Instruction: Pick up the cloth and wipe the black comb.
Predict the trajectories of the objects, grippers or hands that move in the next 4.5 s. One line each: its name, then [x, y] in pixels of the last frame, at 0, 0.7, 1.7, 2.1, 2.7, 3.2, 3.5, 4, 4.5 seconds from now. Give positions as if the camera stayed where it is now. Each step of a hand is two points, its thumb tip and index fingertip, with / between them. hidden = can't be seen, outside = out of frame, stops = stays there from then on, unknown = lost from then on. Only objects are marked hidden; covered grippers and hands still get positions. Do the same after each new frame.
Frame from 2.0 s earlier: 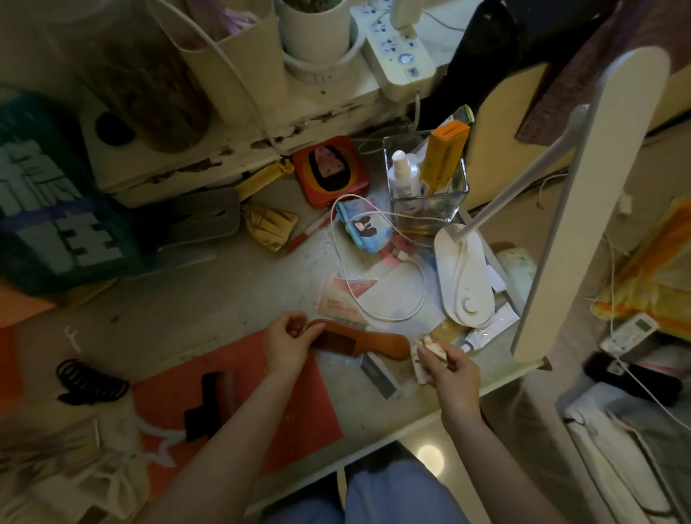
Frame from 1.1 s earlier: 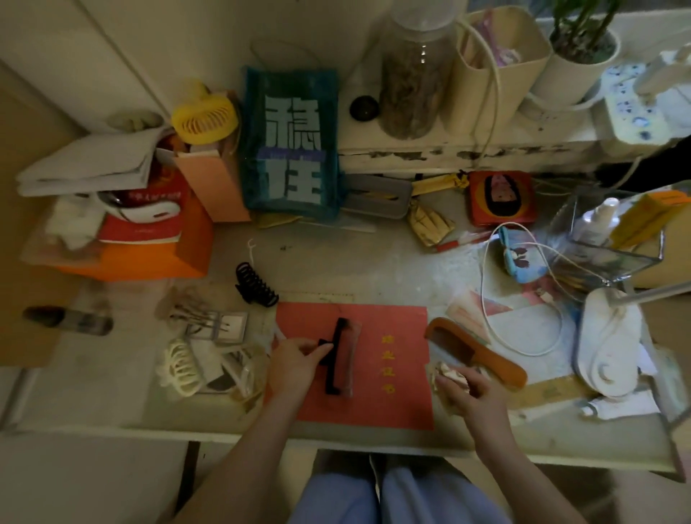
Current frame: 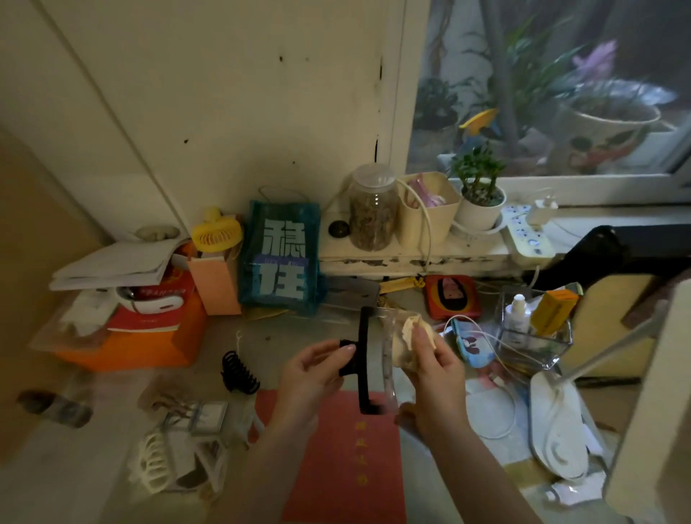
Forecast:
crumpled beige cloth: [411, 339] [475, 309] [500, 233] [498, 278] [532, 283] [543, 272] [558, 266] [543, 261] [546, 282]
black and clear comb-like clip: [371, 360] [440, 290] [475, 292] [460, 260] [478, 273] [495, 282] [485, 244] [503, 307] [487, 282]
left hand: [351, 350]/[344, 344] [413, 285]/[416, 277] [449, 291]/[438, 265] [432, 260]/[425, 243] [455, 237]/[440, 220] [490, 228]/[474, 231] [448, 206]/[442, 208] [467, 313]/[478, 298] [470, 303]/[459, 272]
right hand: [416, 328]/[404, 322] [481, 306]/[453, 286] [490, 232]/[474, 242] [485, 283]/[469, 283] [522, 290]/[498, 279] [535, 279]/[508, 277] [574, 251]/[534, 256] [525, 247]/[505, 254] [543, 280]/[509, 283]

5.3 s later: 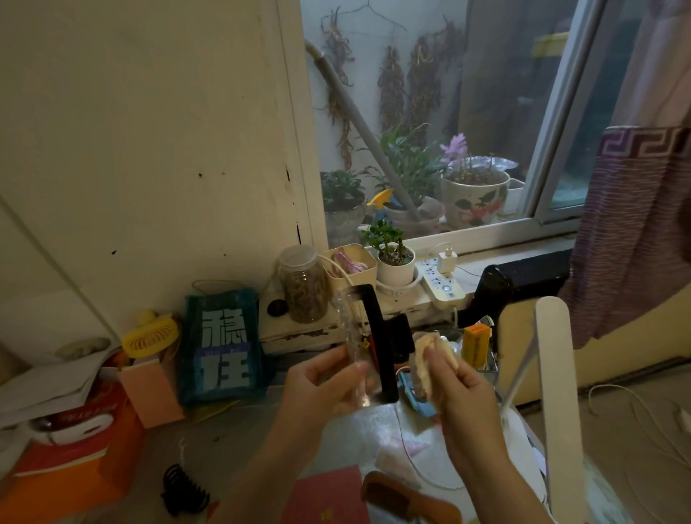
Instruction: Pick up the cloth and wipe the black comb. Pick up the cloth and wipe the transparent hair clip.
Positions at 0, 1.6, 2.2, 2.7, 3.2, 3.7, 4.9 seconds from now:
crumpled beige cloth: [430, 362] [446, 454] [424, 455] [329, 491] outside outside [140, 446]
black and clear comb-like clip: [373, 345] [371, 511] [373, 518] stops
translucent star-shaped hair clip: hidden outside outside outside outside outside [107, 444]
left hand: [366, 367]/[371, 350] outside/[364, 521] outside outside/[243, 504] outside outside [90, 468]/[93, 378]
right hand: [426, 352]/[410, 351] [444, 441]/[434, 440] [422, 439]/[410, 447] [321, 477]/[320, 490] [228, 521]/outside outside [137, 431]/[132, 429]

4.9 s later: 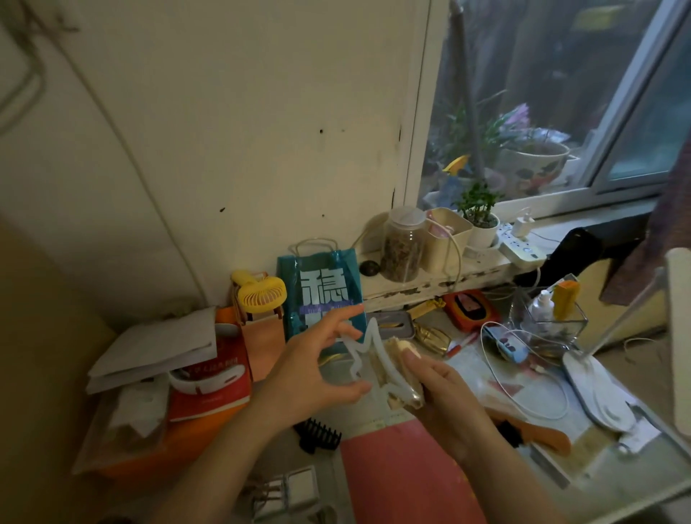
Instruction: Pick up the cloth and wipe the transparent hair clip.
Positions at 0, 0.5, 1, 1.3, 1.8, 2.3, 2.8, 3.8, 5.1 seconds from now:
crumpled beige cloth: [402, 367] [400, 355] [400, 353] [407, 345] [388, 340] [382, 376] [403, 326] [402, 337] [405, 338]
translucent star-shaped hair clip: [378, 365] [381, 352] [382, 349] [373, 346] [360, 345] [348, 338] [362, 352] [364, 340] [370, 350]
left hand: [373, 384]/[370, 306] [377, 372]/[352, 294] [375, 351]/[371, 327] [365, 347]/[359, 320] [366, 344]/[355, 321] [354, 336]/[340, 318] [359, 352]/[350, 326] [371, 341]/[346, 294] [358, 378]/[355, 339]
right hand: [403, 353]/[378, 356] [394, 356]/[373, 349] [391, 349]/[372, 343] [412, 329]/[390, 322] [391, 332]/[375, 310] [366, 383]/[365, 349] [404, 317]/[396, 298] [395, 327]/[386, 313] [410, 327]/[391, 322]

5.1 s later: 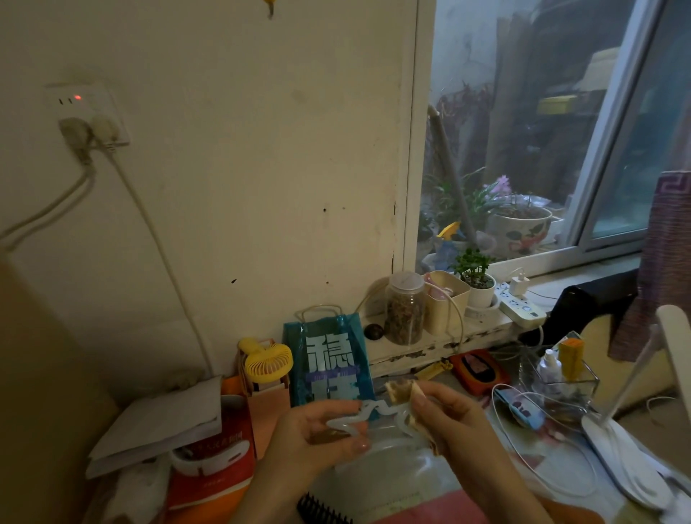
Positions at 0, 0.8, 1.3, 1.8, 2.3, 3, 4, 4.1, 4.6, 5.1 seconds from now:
crumpled beige cloth: [410, 408] [415, 427] [427, 406] [401, 416] [393, 410] [414, 410] [455, 475] [473, 488] [589, 468] [598, 430]
translucent star-shaped hair clip: [378, 421] [369, 416] [360, 416] [356, 413] [359, 422] [378, 450] [420, 505] [441, 516] [518, 495] [516, 437]
left hand: [367, 453]/[363, 410] [366, 430]/[337, 379] [355, 437]/[339, 386] [356, 439]/[342, 385] [370, 451]/[354, 389] [368, 461]/[357, 403] [413, 510]/[402, 458] outside/[419, 465] [506, 497]/[488, 470] [508, 437]/[486, 422]
right hand: [414, 397]/[396, 392] [406, 411]/[393, 409] [430, 384]/[409, 378] [416, 469]/[384, 390] [388, 455]/[383, 391] [401, 423]/[403, 390] [440, 481]/[442, 453] [459, 491]/[462, 465] [576, 471]/[575, 449] [589, 433]/[586, 415]

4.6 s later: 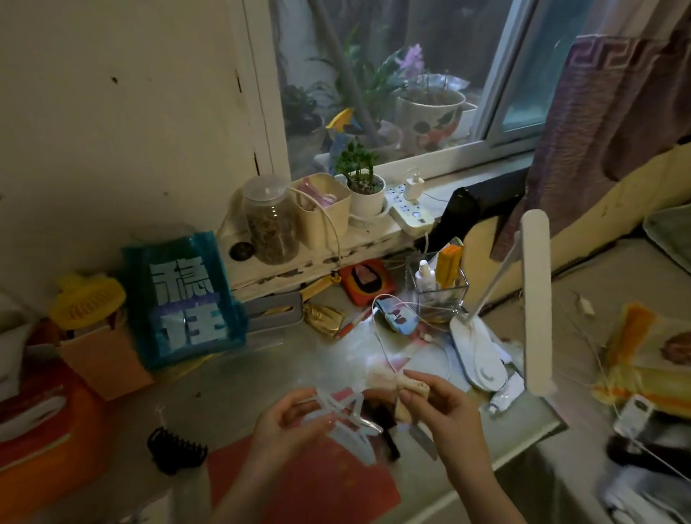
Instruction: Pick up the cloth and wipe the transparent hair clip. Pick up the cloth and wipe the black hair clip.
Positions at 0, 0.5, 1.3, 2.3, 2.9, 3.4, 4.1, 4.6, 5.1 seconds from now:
crumpled beige cloth: [410, 393] [441, 344] [433, 341] [340, 396] [232, 494] [196, 491] [211, 461] [162, 450] [145, 453]
translucent star-shaped hair clip: [345, 422] [377, 351] [373, 365] [370, 371] stops
black claw hair clip: [176, 452] [176, 452] [176, 452] [176, 452] [186, 447] [195, 446] [158, 437] [130, 460] [127, 458]
left hand: [332, 426]/[323, 399] [368, 353]/[352, 338] [364, 365]/[354, 345] [238, 434]/[203, 418] [199, 454]/[167, 415] [210, 456]/[172, 411] [161, 476]/[151, 394] [124, 521]/[130, 395] outside/[123, 386]
right hand: [399, 396]/[401, 376] [433, 347]/[434, 330] [427, 344]/[426, 331] [326, 407]/[325, 395] [226, 502]/[221, 481] [164, 498]/[206, 476] [204, 459]/[206, 441] [152, 447]/[163, 420] [102, 483]/[133, 433]

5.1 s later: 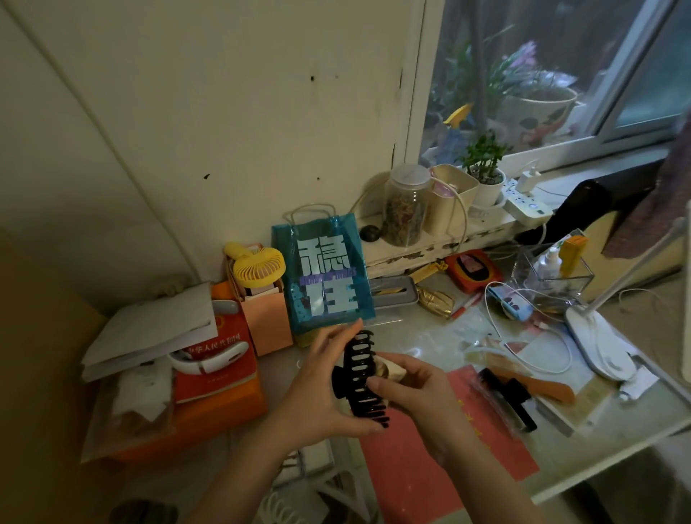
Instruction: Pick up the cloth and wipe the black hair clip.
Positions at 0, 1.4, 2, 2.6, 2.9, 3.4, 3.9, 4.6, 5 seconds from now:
crumpled beige cloth: [388, 373] [392, 341] [382, 363] [395, 345] [373, 344] [361, 359] [376, 327] [359, 363] [385, 352]
black claw hair clip: [362, 378] [358, 367] [347, 350] [351, 360] [352, 370] [335, 346] [341, 359] [329, 336] [331, 332]
left hand: [385, 429]/[365, 319] [343, 373]/[340, 348] [332, 363]/[329, 340] [333, 364]/[333, 344] [339, 378]/[337, 356] [318, 354]/[315, 336] [330, 368]/[322, 339] [322, 342]/[316, 327] [315, 344]/[311, 327]
right hand: [367, 389]/[366, 359] [392, 337]/[382, 326] [380, 359]/[359, 350] [406, 342]/[385, 326] [376, 344]/[357, 329] [362, 355]/[345, 351] [372, 342]/[365, 315] [353, 375]/[350, 343] [384, 351]/[375, 332]

